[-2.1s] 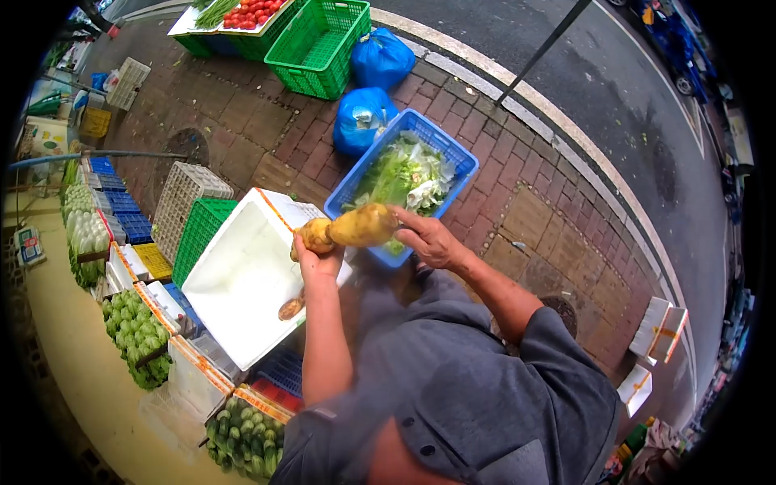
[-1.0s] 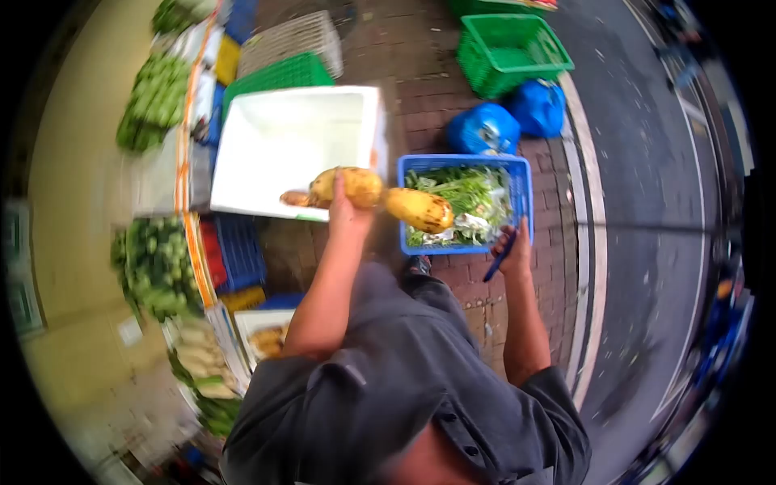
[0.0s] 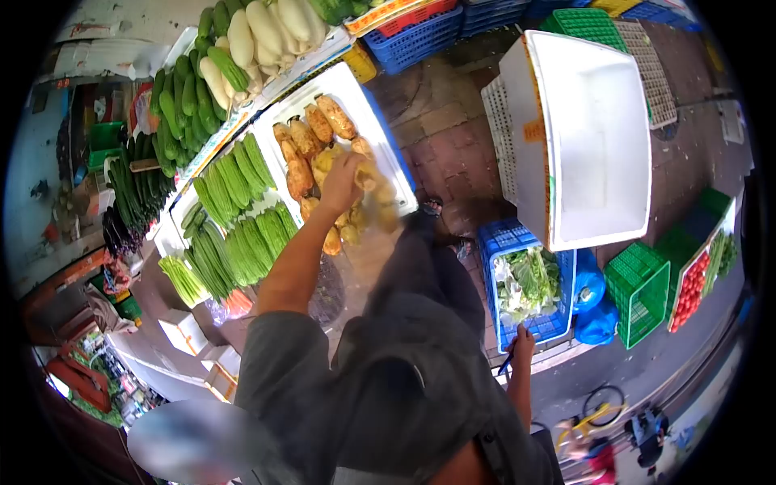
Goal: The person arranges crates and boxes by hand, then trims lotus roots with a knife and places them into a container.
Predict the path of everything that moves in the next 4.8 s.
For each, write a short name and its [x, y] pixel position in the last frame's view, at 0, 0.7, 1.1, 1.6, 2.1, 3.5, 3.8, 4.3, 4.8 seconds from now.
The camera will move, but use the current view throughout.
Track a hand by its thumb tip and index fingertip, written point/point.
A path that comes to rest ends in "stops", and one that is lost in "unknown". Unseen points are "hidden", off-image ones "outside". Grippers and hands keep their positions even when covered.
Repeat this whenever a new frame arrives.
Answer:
slender brown lotus root: [554, 168] [554, 168] [554, 168] [554, 168] [544, 165] [652, 347] [635, 372] [618, 387] [608, 389]
small blue-handled knife: [508, 359] [503, 359] [505, 357] [506, 357] [474, 343] [647, 379] [629, 396] [610, 410] [598, 418]
left hand: [360, 181]/[362, 156] [357, 172]/[338, 168] [376, 146]/[350, 144] [594, 164]/[586, 149] [545, 196]/[545, 186] [640, 344]/[654, 346] [624, 365]/[638, 372] [611, 380]/[620, 385] [606, 380]/[613, 385]
right hand: [521, 325]/[517, 332] [511, 326]/[507, 332] [511, 326]/[510, 328] [521, 331]/[516, 335] [492, 325]/[483, 327] [641, 377]/[654, 378] [621, 398]/[634, 396] [603, 412]/[615, 408] [595, 420]/[605, 412]

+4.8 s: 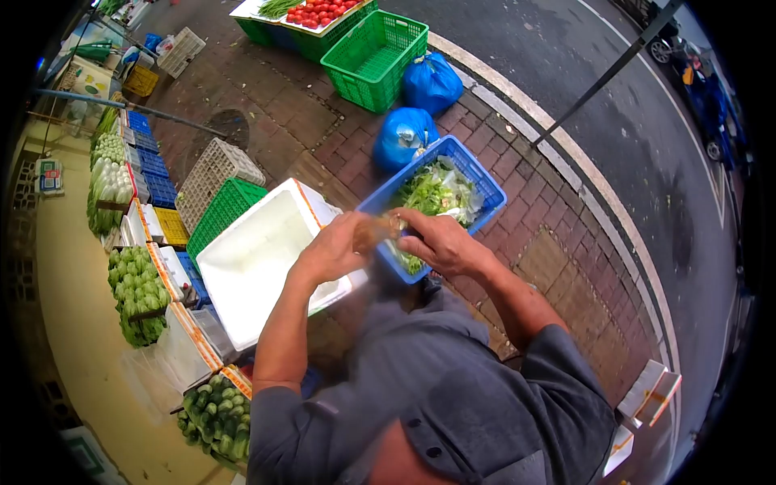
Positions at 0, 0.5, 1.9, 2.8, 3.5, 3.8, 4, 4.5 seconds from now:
slender brown lotus root: [373, 233] [364, 217] [385, 248] [326, 207] [345, 225] [350, 225] [353, 226] [360, 230]
small blue-handled knife: [404, 229] [429, 208] hidden [463, 235] [412, 208] [415, 211] [417, 212] [424, 217]
left hand: [363, 255]/[369, 223] [371, 245]/[374, 214] [387, 245]/[408, 225] [266, 206]/[274, 198] [298, 237]/[316, 224] [304, 235]/[323, 223] [310, 236]/[329, 223] [317, 236]/[336, 225]
right hand: [404, 244]/[396, 215] [430, 215]/[424, 190] [416, 204]/[412, 172] [458, 200]/[447, 203] [406, 218]/[407, 189] [410, 223]/[409, 193] [411, 223]/[410, 195] [423, 226]/[415, 203]

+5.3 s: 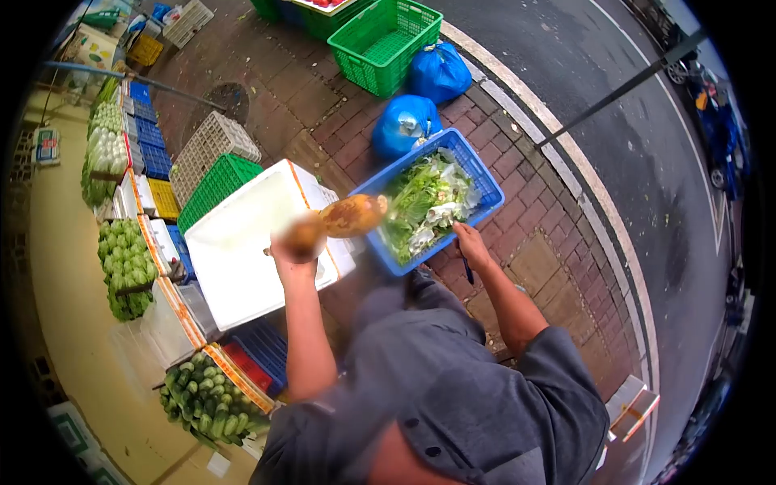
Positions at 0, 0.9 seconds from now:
slender brown lotus root: [327, 224] [343, 348]
small blue-handled knife: [466, 262] [365, 295]
left hand: [280, 229]/[294, 218] [320, 372]/[325, 371]
right hand: [455, 223]/[450, 231] [361, 305]/[358, 298]

